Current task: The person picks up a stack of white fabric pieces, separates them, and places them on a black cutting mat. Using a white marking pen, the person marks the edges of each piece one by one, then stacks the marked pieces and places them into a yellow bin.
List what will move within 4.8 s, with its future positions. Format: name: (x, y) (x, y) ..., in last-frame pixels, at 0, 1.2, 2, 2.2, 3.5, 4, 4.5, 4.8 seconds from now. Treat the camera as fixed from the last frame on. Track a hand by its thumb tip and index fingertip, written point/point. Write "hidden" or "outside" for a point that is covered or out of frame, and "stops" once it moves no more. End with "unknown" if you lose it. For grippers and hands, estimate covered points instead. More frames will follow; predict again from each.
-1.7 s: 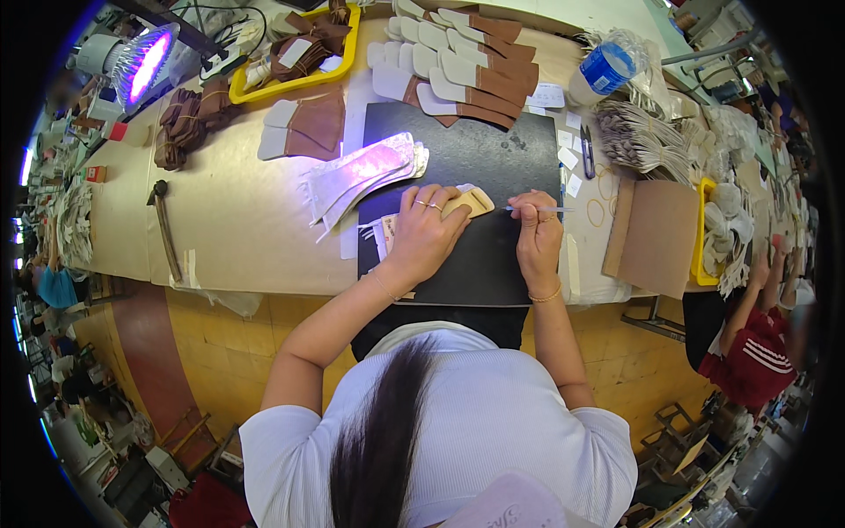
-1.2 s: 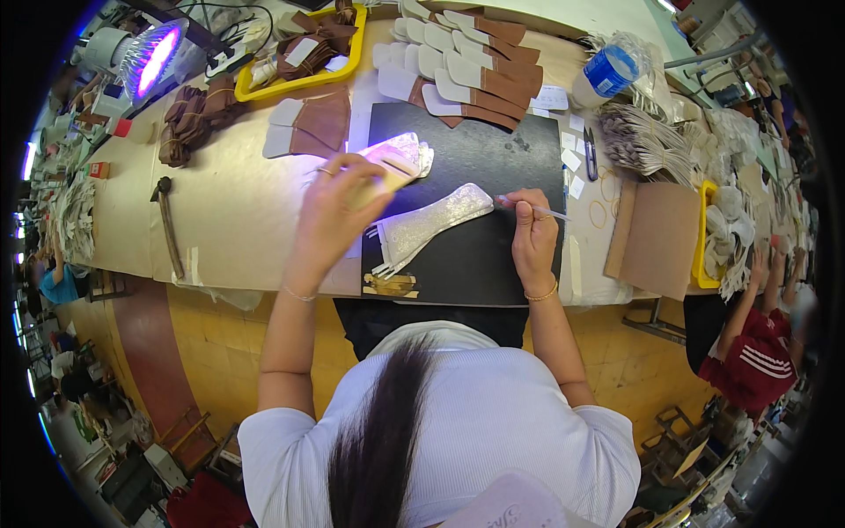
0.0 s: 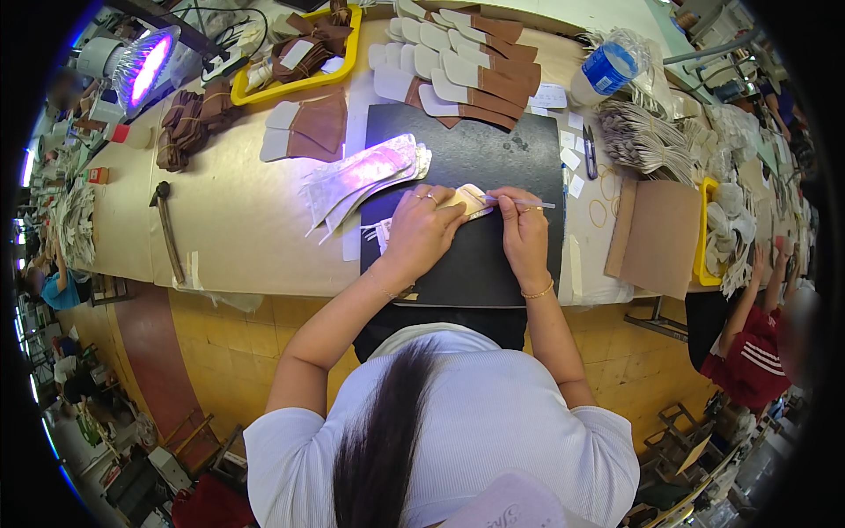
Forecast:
tan marking template: (462, 203) (367, 165) (462, 204) (463, 205) (420, 191) (364, 173) (278, 179) (336, 162)
thin marking pen: (520, 203) (539, 205) (528, 203) (527, 203) (538, 213) (498, 212) (480, 207) (509, 201)
white fabric piece: (387, 235) (360, 171) (360, 168) (360, 168) hidden hidden hidden hidden
white fabric piece: hidden (386, 234) (386, 234) (386, 234) (391, 202) (351, 182) (280, 189) (330, 173)
white fabric piece: hidden hidden hidden hidden hidden (405, 205) (415, 213) (431, 221)
left hand: (464, 219)/(461, 209) (367, 184)/(358, 171) (464, 226)/(458, 215) (465, 227)/(460, 215) (420, 211)/(409, 194) (367, 193)/(360, 178) (282, 192)/(273, 181) (340, 180)/(332, 165)
right hand: (501, 196)/(494, 195) (525, 201)/(516, 206) (516, 196)/(503, 195) (515, 196)/(503, 194) (524, 205)/(514, 210) (480, 200)/(481, 196) (439, 206)/(452, 202) (478, 201)/(487, 196)

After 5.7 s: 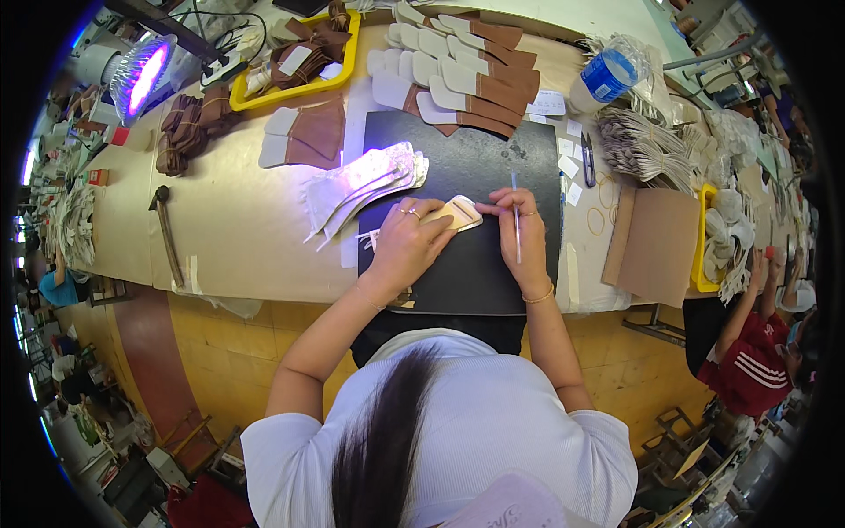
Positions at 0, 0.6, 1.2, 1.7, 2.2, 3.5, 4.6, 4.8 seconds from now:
tan marking template: (453, 215) (453, 214) (454, 215) (403, 198) (371, 180) (451, 216) (372, 175) (444, 218)
thin marking pen: (516, 219) (507, 217) (524, 217) (525, 218) (524, 218) (500, 227) (515, 220) (514, 217)
white fabric piece: (429, 230) (429, 230) (429, 230) (375, 209) (358, 182) (347, 184) hidden hidden
white fabric piece: hidden hidden hidden (423, 234) (423, 234) (423, 234) (360, 180) (350, 181)
left hand: (450, 234)/(448, 221) (453, 234)/(452, 223) (455, 233)/(450, 222) (401, 219)/(389, 202) (388, 199)/(379, 186) (458, 238)/(454, 225) (376, 193)/(370, 177) (444, 236)/(440, 224)
right hand: (504, 207)/(499, 204) (483, 208)/(479, 201) (496, 209)/(500, 219) (503, 203)/(490, 207) (509, 206)/(495, 206) (475, 217)/(476, 216) (499, 207)/(492, 200) (497, 205)/(487, 199)

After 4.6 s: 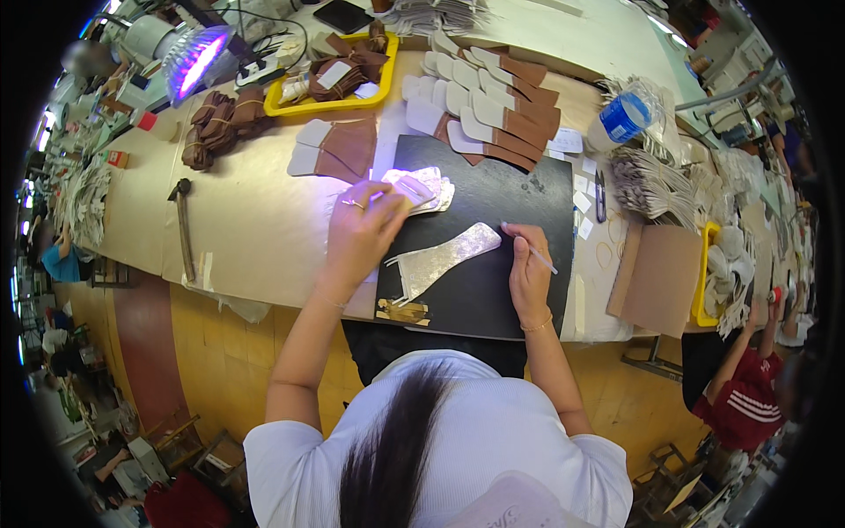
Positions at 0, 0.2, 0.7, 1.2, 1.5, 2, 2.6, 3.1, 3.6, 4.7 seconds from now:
tan marking template: (400, 194) (463, 242) (472, 240) (469, 241) (473, 241) (466, 237) (467, 247) (469, 255) (377, 194) (465, 252)
thin marking pen: (529, 248) (528, 246) (531, 243) (514, 247) (527, 246) (540, 251) (515, 251) (510, 256) (506, 254) (529, 256)
white fabric piece: (445, 257) (445, 257) (445, 257) (445, 257) (445, 257) (440, 252) (439, 256) (438, 259) (368, 204) (375, 200)
white fabric piece: hidden hidden hidden hidden hidden hidden hidden (477, 241) (439, 259) (437, 261)
left hand: (402, 212)/(398, 196) (461, 259)/(459, 248) (474, 257)/(471, 246) (477, 256)/(475, 246) (476, 258)/(474, 246) (467, 255)/(461, 235) (462, 264)/(466, 234) (459, 270)/(475, 237) (380, 210)/(379, 173) (463, 271)/(463, 258)
right hand: (516, 235)/(509, 229) (514, 233)/(505, 227) (519, 231)/(506, 227) (494, 237)/(492, 235) (509, 241)/(509, 245) (526, 238)/(513, 237) (496, 250)/(500, 243) (488, 254)/(493, 248) (489, 246)/(488, 241) (513, 244)/(510, 237)

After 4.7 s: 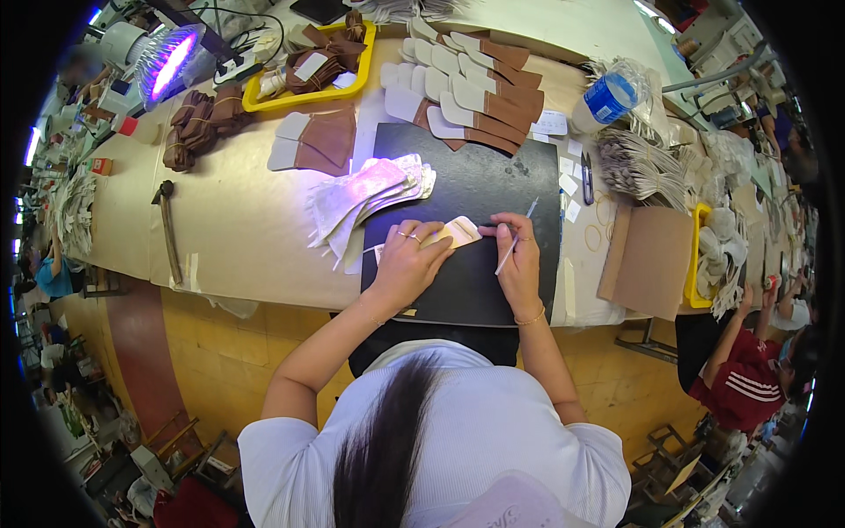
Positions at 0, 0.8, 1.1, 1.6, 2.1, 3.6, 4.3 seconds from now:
tan marking template: (450, 235) (453, 230) (450, 229) (450, 232) (371, 174) (620, 323) hidden
thin marking pen: (516, 236) (512, 241) (498, 238) (553, 235) (592, 243) (562, 224) (562, 224)
white fabric piece: (422, 247) (422, 247) (422, 247) (422, 247) (360, 184) hidden hidden
left hand: (449, 254)/(448, 241) (451, 248)/(453, 236) (452, 248)/(454, 237) (447, 248)/(444, 239) (372, 197)/(365, 183) (474, 265)/(490, 262) (476, 275)/(491, 270)
right hand: (499, 225)/(496, 218) (485, 225)/(481, 219) (474, 228)/(474, 228) (540, 223)/(539, 214) (587, 225)/(585, 212) (623, 332)/(622, 331) (628, 304)/(632, 300)

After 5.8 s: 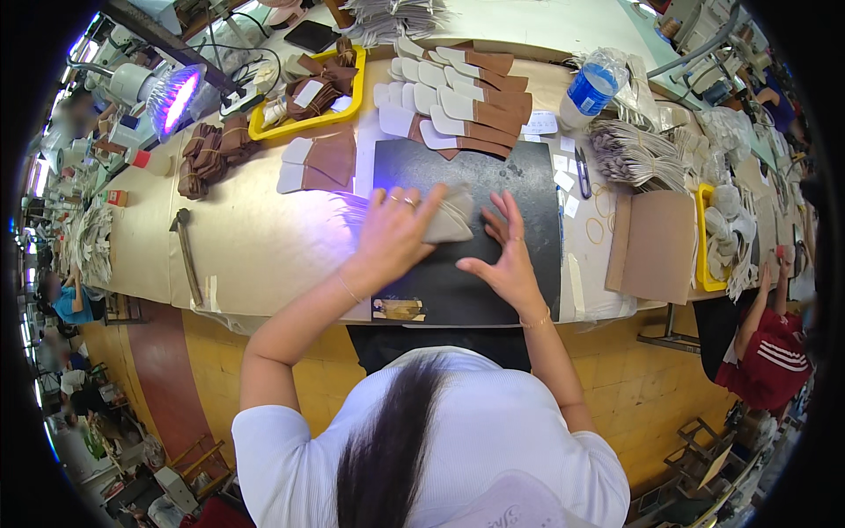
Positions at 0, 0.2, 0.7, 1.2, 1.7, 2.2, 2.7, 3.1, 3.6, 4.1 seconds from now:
stack of white fabric pieces: (416, 218) (426, 241) (431, 250) (438, 235) (437, 231) (438, 241) (464, 244) (443, 274) (425, 219) (431, 186)
yellow rubber band: hidden hidden hidden (598, 230) (592, 232) (550, 226) (519, 262) (456, 323) (436, 222) (436, 177)
left hand: (428, 245)/(433, 186) (442, 271)/(452, 210) (419, 264)/(428, 228) (429, 258)/(427, 221) (437, 252)/(425, 217) (424, 235)/(435, 221) (435, 263)/(459, 228) (445, 272)/(448, 236) (404, 228)/(417, 200) (394, 172)/(410, 158)
right hand: (462, 255)/(496, 196) (457, 266)/(468, 207) (460, 271)/(462, 219) (471, 255)/(472, 214) (585, 243)/(591, 241) (546, 223)/(543, 220) (492, 273)/(487, 208) (446, 345)/(421, 299) (503, 239)/(502, 220) (447, 225)/(454, 191)

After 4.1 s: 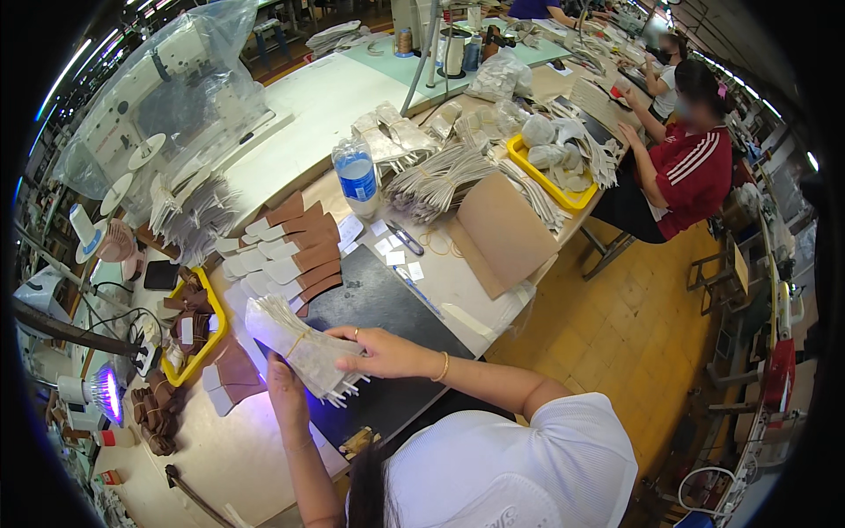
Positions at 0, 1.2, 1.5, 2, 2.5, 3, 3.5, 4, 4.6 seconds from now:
stack of white fabric pieces: (304, 348) (184, 180) (189, 191) stops
left hand: (275, 357)/(282, 335) (316, 332)/(311, 325) (312, 333)/(309, 327) (300, 329)/(298, 324) (299, 325)/(297, 319) (299, 324)/(297, 317) (302, 325)/(300, 319) (311, 328)/(310, 321) (310, 335)/(308, 325)
right hand: (335, 366)/(325, 336) (193, 176)/(203, 168) (204, 193)/(222, 167) (350, 315)/(339, 299) outside/(711, 527) outside outside unknown

